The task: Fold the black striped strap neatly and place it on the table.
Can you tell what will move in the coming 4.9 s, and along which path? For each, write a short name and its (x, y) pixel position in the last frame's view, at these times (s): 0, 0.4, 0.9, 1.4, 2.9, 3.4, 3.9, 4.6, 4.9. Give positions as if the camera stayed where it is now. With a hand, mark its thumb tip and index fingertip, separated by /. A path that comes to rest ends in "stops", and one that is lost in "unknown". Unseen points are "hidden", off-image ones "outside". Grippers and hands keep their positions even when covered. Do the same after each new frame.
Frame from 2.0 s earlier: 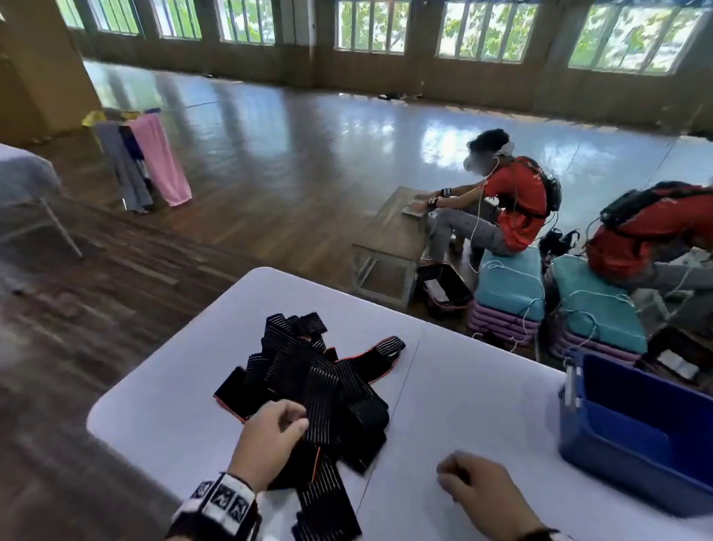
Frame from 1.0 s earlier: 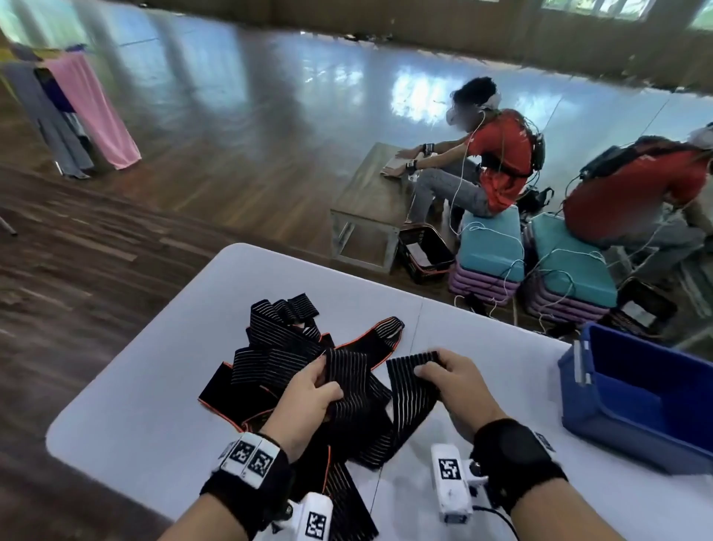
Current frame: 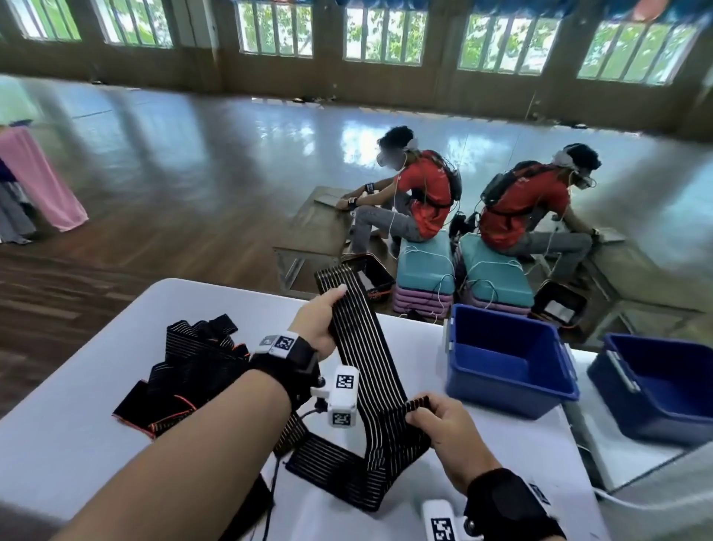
black striped strap: (373, 402) (369, 393) (391, 355) (381, 374) (364, 358) (366, 401) (361, 412) stops
left hand: (346, 291)/(357, 295) (346, 262)/(350, 263) (369, 294)/(385, 277) (395, 297)/(406, 277) (362, 326)/(358, 346) (338, 436)/(328, 454) (336, 498)/(325, 521) (333, 516)/(335, 493) (326, 516)/(350, 492)
right hand: (409, 419)/(404, 423) (415, 412)/(408, 403) (418, 289)/(416, 285) (412, 287)/(420, 262) (411, 352)/(401, 353) (392, 343)/(364, 354) (374, 338)/(367, 343) (367, 438)/(366, 429) outside/(352, 499)

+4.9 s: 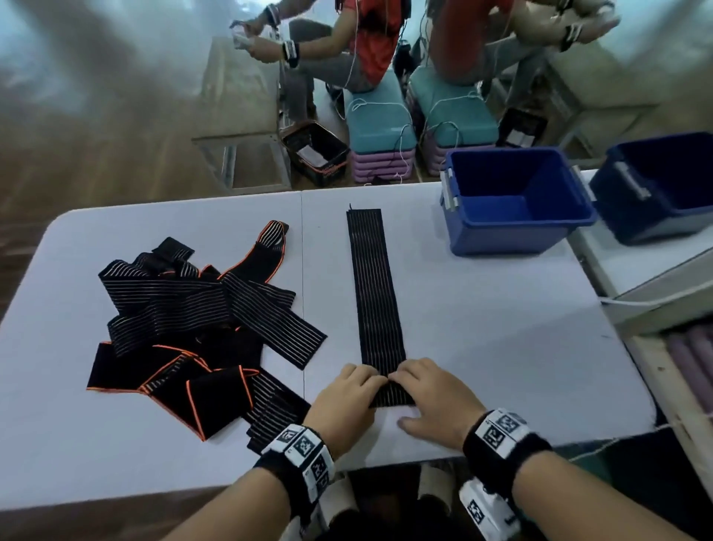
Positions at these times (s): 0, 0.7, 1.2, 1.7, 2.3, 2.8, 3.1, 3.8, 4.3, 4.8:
black striped strap: (377, 303) (393, 322) (391, 316) (390, 317) (389, 317) (394, 325) (393, 324) (388, 342) (393, 339) (396, 343)
left hand: (371, 403)/(387, 374) (380, 404)/(380, 385) (385, 408)/(387, 380) (378, 393)/(381, 373) (378, 396)/(375, 360) (373, 376)/(371, 380) (374, 370)/(374, 355) (364, 394)/(370, 371) (368, 372)/(367, 377) (370, 391)/(373, 354)
right hand: (402, 418)/(390, 379) (414, 401)/(405, 387) (411, 396)/(402, 375) (411, 387)/(403, 379) (408, 390)/(403, 357) (409, 377)/(420, 386) (406, 368)/(410, 347) (405, 393)/(403, 381) (400, 374)/(424, 381) (409, 386)/(401, 355)

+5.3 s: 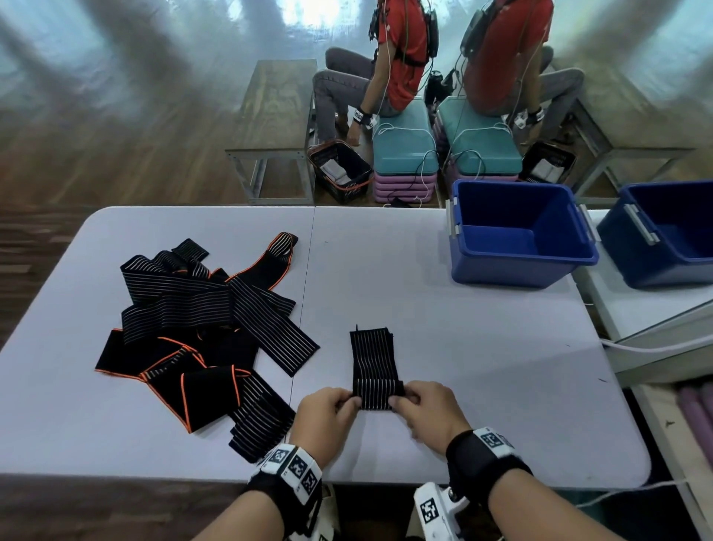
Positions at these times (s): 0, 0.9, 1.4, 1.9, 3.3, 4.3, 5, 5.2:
black striped strap: (375, 371) (381, 383) (406, 364) (542, 331) (549, 329) stops
black striped strap: (260, 417) (260, 417) (260, 417) (260, 417) (275, 416) (284, 385) (372, 355) (422, 355)
black striped strap: (223, 303) (223, 303) (223, 303) (223, 303) (223, 303) (226, 303) (231, 312) (281, 327)
left hand: (359, 398)/(357, 405) (359, 398)/(364, 393) (392, 371)/(387, 368) (539, 357)/(529, 333) (268, 406)/(263, 394) (218, 326)/(205, 282) (336, 347)/(335, 316) (394, 368)/(396, 333)
right hand: (392, 400)/(400, 410) (397, 401)/(401, 406) (426, 368)/(431, 369) (568, 342)/(568, 337) (274, 400)/(278, 397) (307, 342)/(317, 340) (405, 335)/(393, 300) (442, 328)/(434, 331)

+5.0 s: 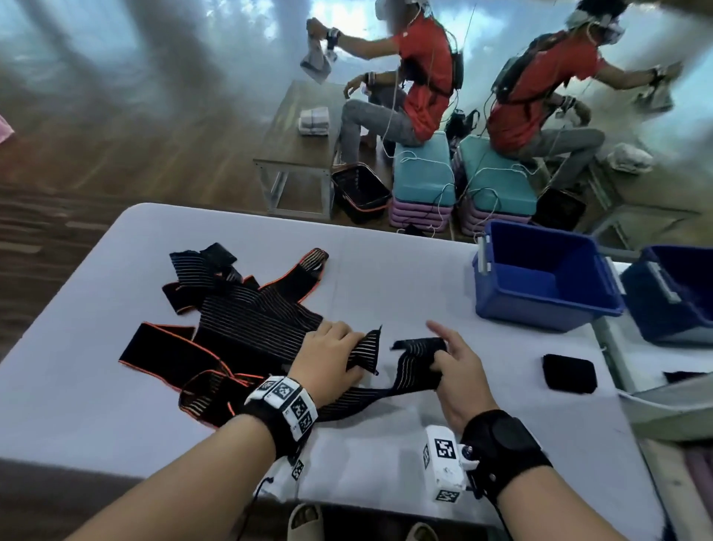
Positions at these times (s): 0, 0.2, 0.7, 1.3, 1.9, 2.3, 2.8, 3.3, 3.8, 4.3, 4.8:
black striped strap: (396, 379) (446, 385) (451, 436) (424, 432) (429, 329) (483, 263) (539, 275) (477, 283) (445, 287) (413, 361) (387, 373)
black striped strap: (267, 321) (305, 341) (317, 340) (296, 326) (285, 309) stops
left hand: (361, 367)/(362, 336) (415, 395)/(419, 359) (343, 354)/(325, 327) (287, 324)/(287, 320) (406, 214)/(419, 206) (462, 85)/(499, 75) (583, 93)/(630, 77) (458, 114)/(453, 133) (418, 242)/(418, 265) (382, 382)/(377, 405) (348, 434)/(347, 450)
right hand: (432, 363)/(423, 327) (469, 361)/(461, 362) (473, 400)/(471, 377) (429, 373)/(434, 376) (495, 264)/(488, 261) (591, 85)/(565, 103) (636, 74)/(635, 48) (554, 161)/(550, 162) (512, 282)/(506, 284) (424, 297)/(392, 306) (407, 275)/(387, 280)

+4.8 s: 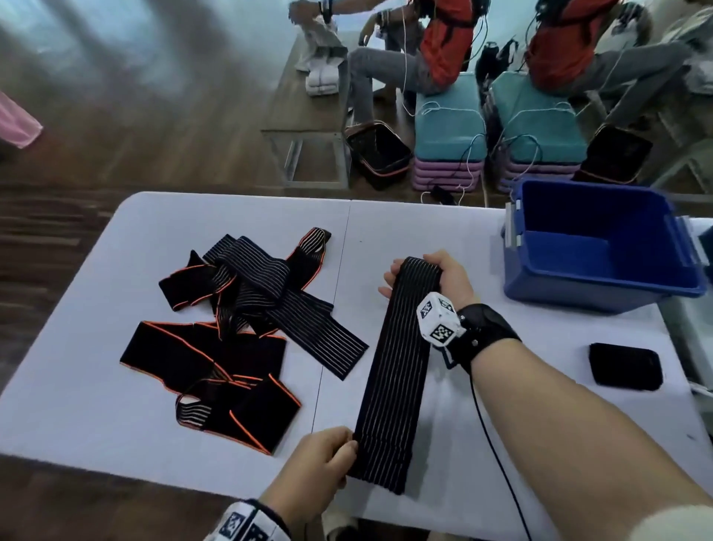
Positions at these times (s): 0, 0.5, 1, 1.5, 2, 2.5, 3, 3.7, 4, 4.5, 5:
black striped strap: (399, 374) (415, 351) (413, 352) (413, 352) (412, 355) (413, 354) (412, 352) (409, 363) (409, 359) (412, 359) (414, 368)
left hand: (353, 446)/(352, 464) (382, 440)/(384, 441) (381, 489)/(397, 439) (375, 482)/(394, 441) (376, 486)/(392, 438) (380, 448)/(388, 424) (389, 441)/(393, 410) (383, 460)/(395, 437) (384, 436)/(386, 415) (384, 442)/(392, 406) (383, 426)/(385, 427)
right hand: (419, 258)/(396, 265) (428, 235)/(432, 240) (416, 315)/(416, 306) (411, 490)/(407, 438) (414, 497)/(412, 439) (421, 460)/(430, 465) (420, 447)/(424, 413) (426, 460)/(419, 444) (427, 447)/(426, 414) (425, 459)/(428, 415) (427, 438)/(447, 458)

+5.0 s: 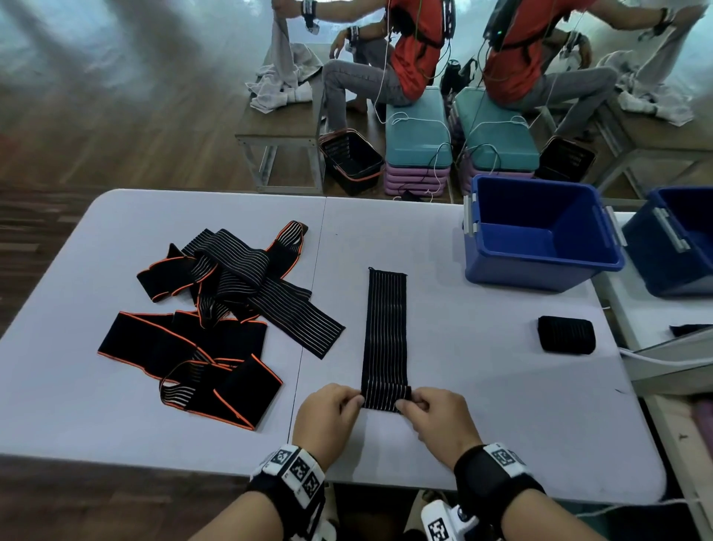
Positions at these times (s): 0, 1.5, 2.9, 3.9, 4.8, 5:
black striped strap: (387, 342) (380, 346) (382, 371) (489, 338) (511, 332) (511, 332)
left hand: (359, 396)/(362, 398) (366, 383)/(364, 357) (360, 395)/(367, 373) (479, 356)/(478, 349) (344, 329)/(349, 317) (263, 316)/(267, 304)
right hand: (400, 403)/(417, 420) (395, 380)/(397, 357) (399, 401)/(395, 375) (511, 350)/(511, 343) (396, 328)/(397, 332) (327, 325)/(334, 312)

